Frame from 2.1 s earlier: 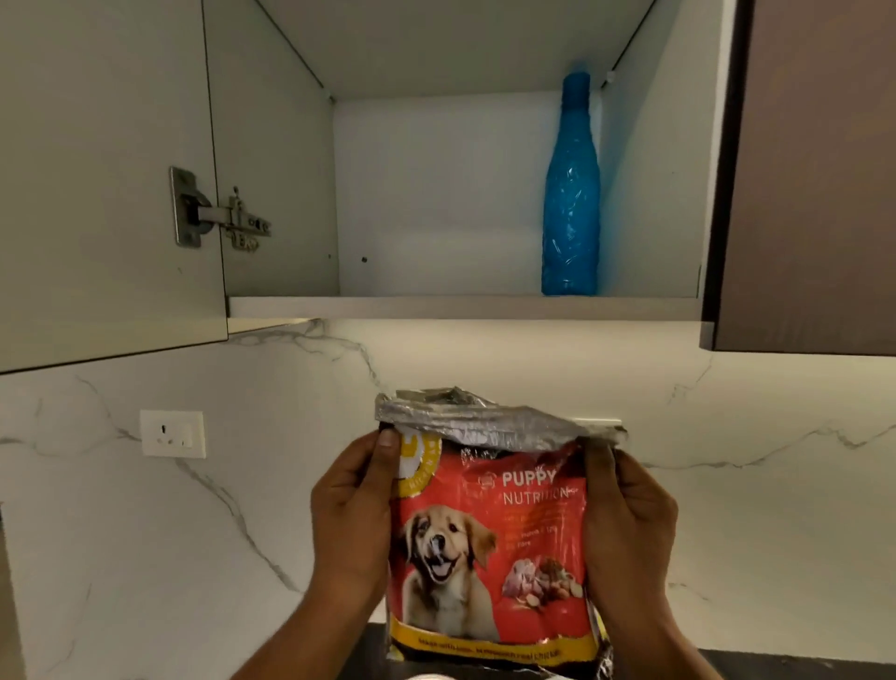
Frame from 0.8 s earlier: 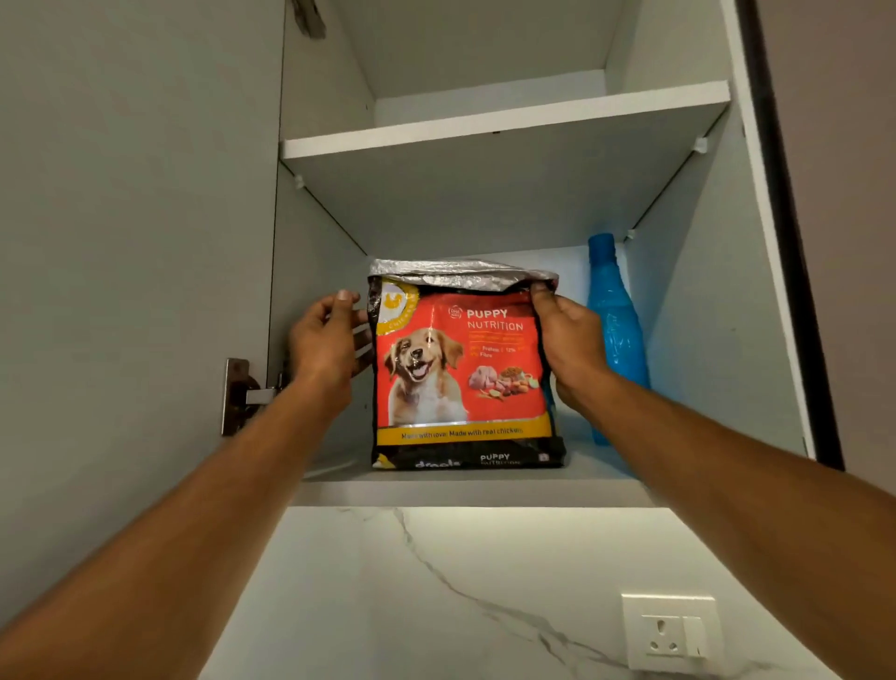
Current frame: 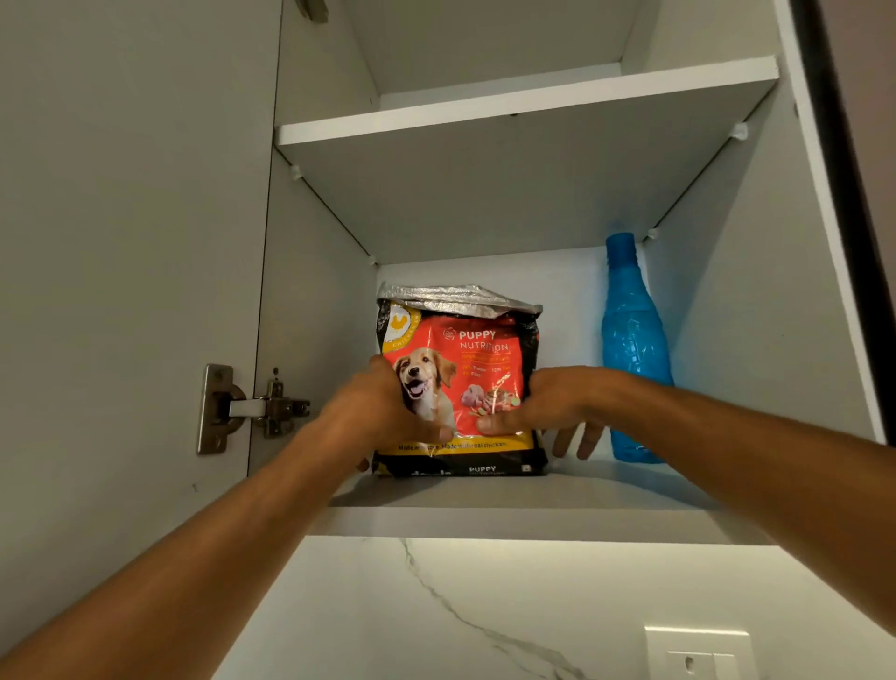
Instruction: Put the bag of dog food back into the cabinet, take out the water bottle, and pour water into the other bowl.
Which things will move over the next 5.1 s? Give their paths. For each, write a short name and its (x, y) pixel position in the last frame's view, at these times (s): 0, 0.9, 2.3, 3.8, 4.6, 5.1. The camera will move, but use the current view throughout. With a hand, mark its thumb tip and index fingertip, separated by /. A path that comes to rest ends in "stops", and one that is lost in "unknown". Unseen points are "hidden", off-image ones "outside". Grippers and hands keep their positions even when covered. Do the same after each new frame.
red puppy food bag: (458, 383) (443, 390) (436, 380) (436, 380) hidden hidden
blue plastic water bottle: (637, 353) (637, 353) (642, 354) outside outside outside
left hand: (454, 436)/(405, 373) (450, 347)/(410, 329) (670, 305)/(609, 291) outside/(866, 339) outside outside
right hand: (476, 430)/(509, 414) (480, 372)/(511, 353) (597, 375)/(649, 353) (826, 603)/outside outside unknown

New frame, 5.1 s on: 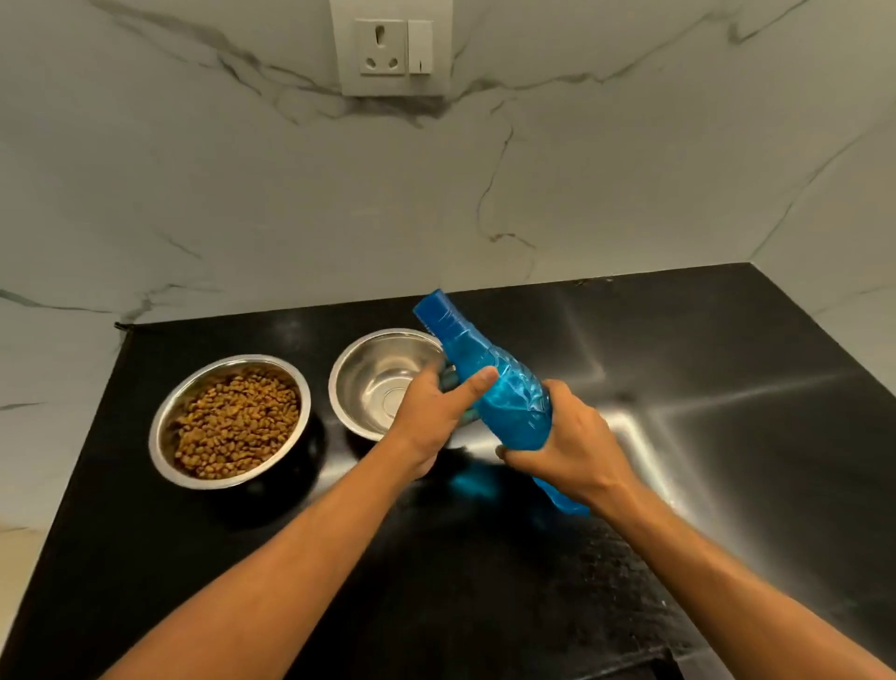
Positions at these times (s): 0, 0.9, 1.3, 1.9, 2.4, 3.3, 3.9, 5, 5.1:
blue plastic water bottle: (511, 405) (520, 419) (533, 420) (534, 421) (531, 416) stops
left hand: (489, 373)/(481, 355) (486, 391)/(489, 379) (493, 394)/(499, 384) stops
right hand: (502, 452)/(529, 399) (520, 458)/(542, 410) (535, 458)/(555, 410) (539, 461)/(558, 411) (537, 458)/(555, 406) (535, 458)/(554, 404) (535, 459)/(550, 399) stops

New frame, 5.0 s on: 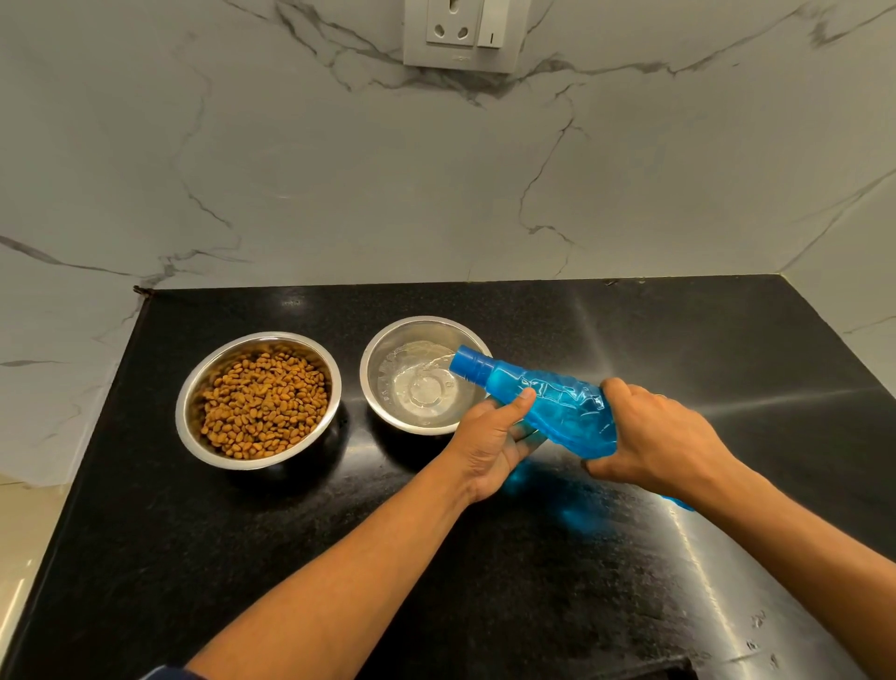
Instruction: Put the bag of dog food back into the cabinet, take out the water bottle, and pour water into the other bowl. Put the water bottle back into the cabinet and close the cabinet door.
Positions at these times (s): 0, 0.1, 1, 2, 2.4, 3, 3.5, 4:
blue plastic water bottle: (574, 416) (574, 416) (573, 417) (569, 421) (557, 412) (543, 331) hidden hidden
left hand: (536, 398)/(538, 386) (536, 398)/(537, 386) (532, 398)/(532, 388) (530, 395)/(532, 385) (529, 375)/(530, 364) (531, 257)/(531, 230) unknown
right hand: (577, 460)/(594, 402) (577, 460)/(595, 402) (575, 460)/(592, 401) (569, 464)/(592, 409) (551, 457)/(583, 407) (481, 385)/(516, 313) (181, 313)/(347, 95) unknown

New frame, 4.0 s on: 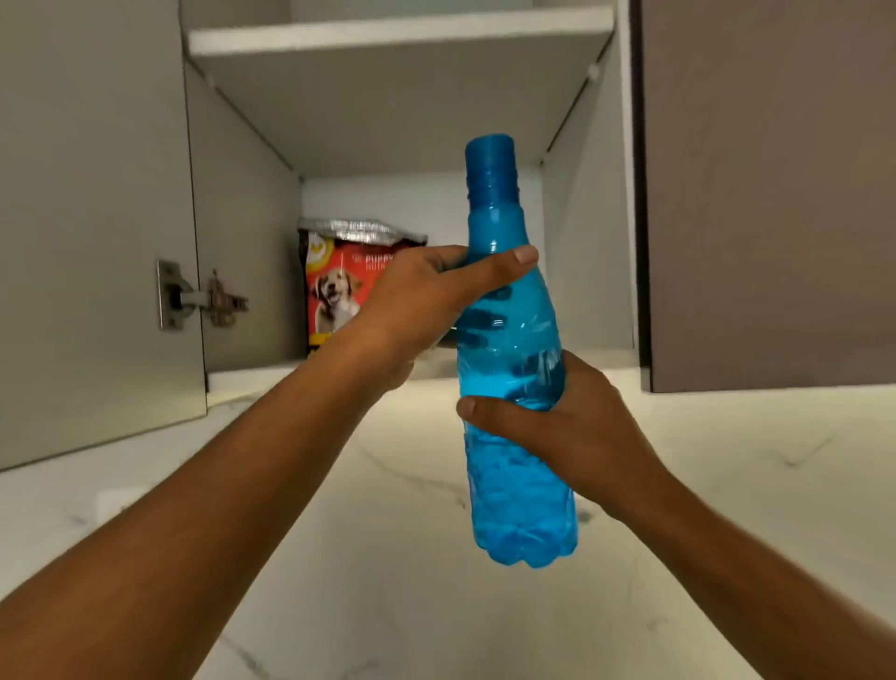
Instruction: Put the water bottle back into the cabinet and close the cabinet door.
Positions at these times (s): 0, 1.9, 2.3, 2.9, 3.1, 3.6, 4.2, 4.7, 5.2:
blue plastic water bottle: (511, 365) hidden (518, 252) (540, 206) (540, 206) (540, 206) (540, 206) (540, 206) hidden
hinged cabinet door: (91, 224) (91, 224) (91, 224) (91, 224) (91, 224) (91, 224) (91, 224) outside outside

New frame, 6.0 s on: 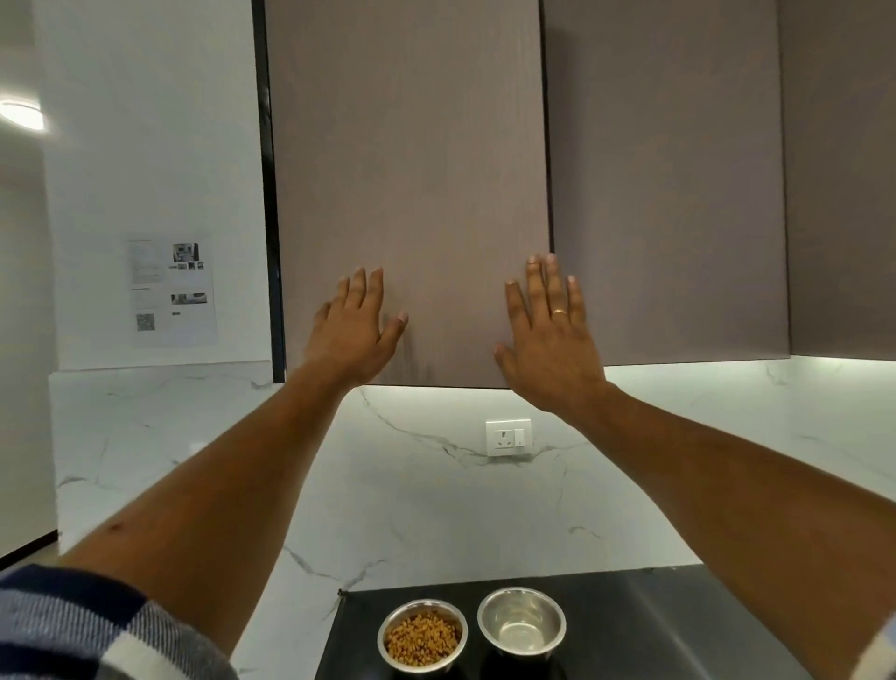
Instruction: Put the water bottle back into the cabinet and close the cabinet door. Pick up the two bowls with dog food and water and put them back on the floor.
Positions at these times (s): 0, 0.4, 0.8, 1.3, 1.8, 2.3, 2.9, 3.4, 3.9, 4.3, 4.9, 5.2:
hinged cabinet door: (409, 189) (415, 233) (406, 260) (409, 283) (415, 336) hidden hidden hidden hidden hidden hidden hidden
steel bowl of dog food: (423, 637) (423, 637) (423, 637) (423, 637) (423, 637) (423, 637) (426, 637) (423, 640) (375, 647) (265, 668) outside outside
steel water bowl: (522, 623) (522, 623) (522, 623) (522, 623) (522, 623) (522, 623) (521, 621) (520, 622) (490, 640) (395, 658) (274, 672) outside
left hand: (400, 312)/(373, 269) (414, 315)/(399, 276) (416, 318)/(403, 283) (417, 318)/(401, 284) (424, 458)/(410, 428) (389, 598)/(362, 581) (408, 660)/(400, 653) (410, 668)/(394, 659) (360, 679)/(348, 666) outside outside outside
right hand: (500, 338)/(520, 277) (482, 322)/(502, 274) (484, 321)/(503, 279) (484, 321)/(501, 282) (497, 461)/(512, 425) (535, 607)/(559, 583) (532, 647)/(541, 632) (533, 653)/(541, 631) (500, 671)/(512, 649) outside/(418, 670) outside outside

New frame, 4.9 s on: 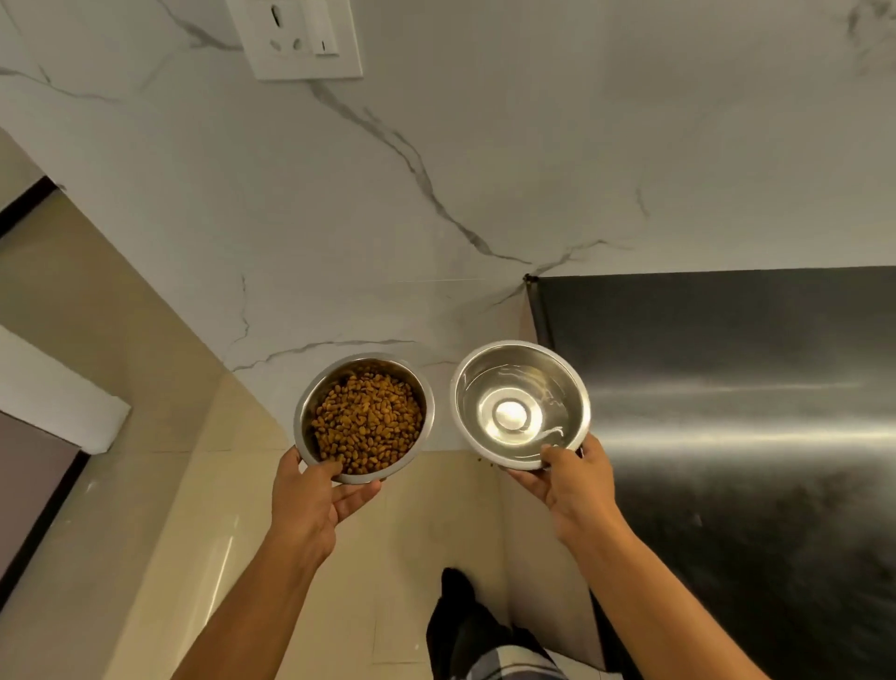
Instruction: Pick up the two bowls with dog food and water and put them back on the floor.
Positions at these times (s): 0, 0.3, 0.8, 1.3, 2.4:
steel bowl of dog food: (364, 418) (345, 391) (361, 432) (398, 472) (409, 491)
steel water bowl: (519, 405) (476, 392) (450, 437) (461, 488) (463, 491)
left hand: (342, 469)/(324, 439) (328, 441)/(306, 417) (345, 465)/(330, 446) (381, 497)/(373, 483) (396, 510)/(388, 500)
right hand: (539, 457)/(555, 419) (491, 440)/(504, 413) (457, 475)/(475, 457) (466, 516)/(483, 508) (469, 516)/(480, 505)

